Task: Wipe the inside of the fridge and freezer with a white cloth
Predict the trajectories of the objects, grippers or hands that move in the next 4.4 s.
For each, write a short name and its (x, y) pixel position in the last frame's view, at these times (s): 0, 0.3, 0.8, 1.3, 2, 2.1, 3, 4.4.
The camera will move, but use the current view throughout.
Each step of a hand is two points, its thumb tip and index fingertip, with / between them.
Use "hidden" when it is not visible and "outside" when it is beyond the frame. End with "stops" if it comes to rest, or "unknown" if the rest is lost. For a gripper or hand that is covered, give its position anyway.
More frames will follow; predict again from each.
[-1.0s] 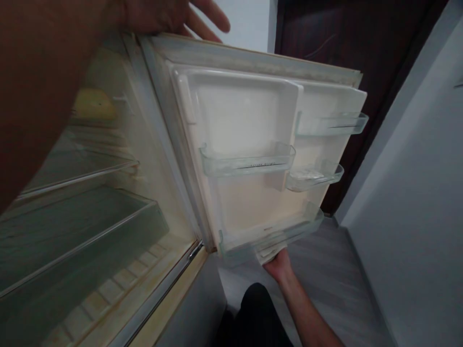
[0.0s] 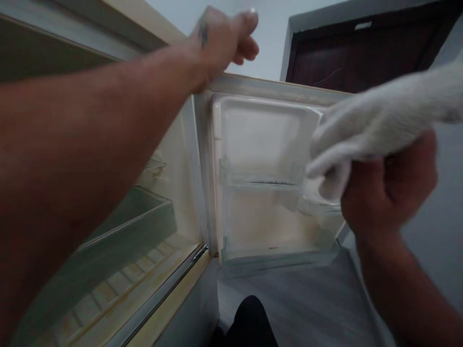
white cloth: (383, 120) (243, 119) (276, 137) (269, 145) (242, 163) (234, 170) (244, 209) (241, 198)
left hand: (248, 10)/(250, 53) (250, 271)/(263, 254) (264, 282)/(266, 263) (265, 285)/(265, 264) (260, 285)/(262, 268) (259, 284)/(262, 268) (261, 285)/(263, 267) (263, 286)/(261, 269)
right hand: (345, 132)/(343, 118) (246, 130)/(244, 132) (268, 148)/(268, 146) (269, 155)/(268, 156) (239, 161)/(234, 165) (245, 172)/(235, 177) (256, 216)/(244, 208) (226, 219)/(225, 197)

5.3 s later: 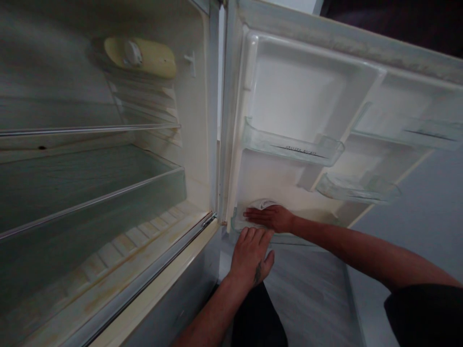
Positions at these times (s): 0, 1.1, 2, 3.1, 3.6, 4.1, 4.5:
white cloth: (262, 206) (272, 173) (310, 208) (319, 206) (327, 209) (312, 216) (301, 227)
left hand: (272, 253)/(273, 233) (272, 251)/(272, 233) (271, 248)/(270, 235) (271, 247)/(269, 235) (273, 246)/(269, 234) (272, 245)/(269, 233) (268, 243)/(266, 235)
right hand: (261, 219)/(246, 216) (263, 190)/(256, 172) (314, 221)/(299, 220) (329, 215)/(310, 208) (326, 218)/(319, 216) (312, 221)/(305, 220) (299, 226)/(293, 221)

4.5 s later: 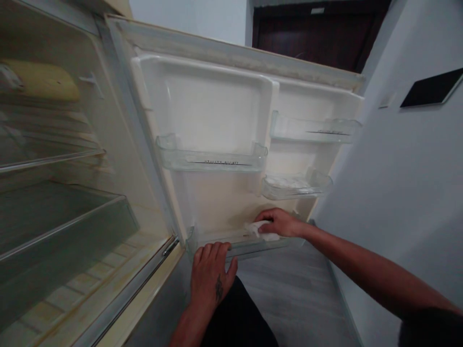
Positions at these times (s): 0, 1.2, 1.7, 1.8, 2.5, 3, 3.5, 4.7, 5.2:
white cloth: (263, 230) (297, 158) (292, 159) (302, 158) (290, 161) (461, 135) (320, 219) hidden hidden
left hand: (233, 257)/(231, 248) (231, 257)/(229, 250) (229, 256)/(228, 250) (230, 257)/(228, 250) (229, 258)/(227, 252) (231, 259)/(227, 253) (233, 260)/(227, 252) (216, 265)/(222, 247) (219, 268)/(226, 249)
right hand: (261, 230)/(256, 225) (313, 167)/(301, 172) (301, 166)/(296, 171) (311, 166)/(305, 170) (305, 141)/(302, 137) (456, 157)/outside (327, 214)/(320, 205) unknown

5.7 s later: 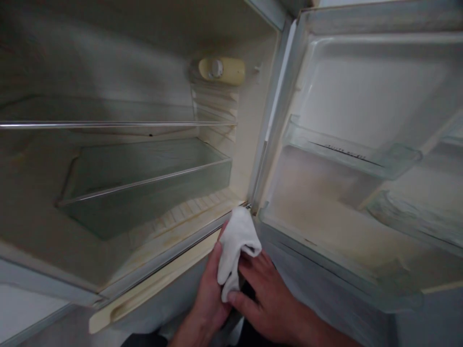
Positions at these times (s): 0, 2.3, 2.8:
white cloth: (237, 246) outside outside
white fridge door with clear shelves: (376, 164) hidden (126, 106)

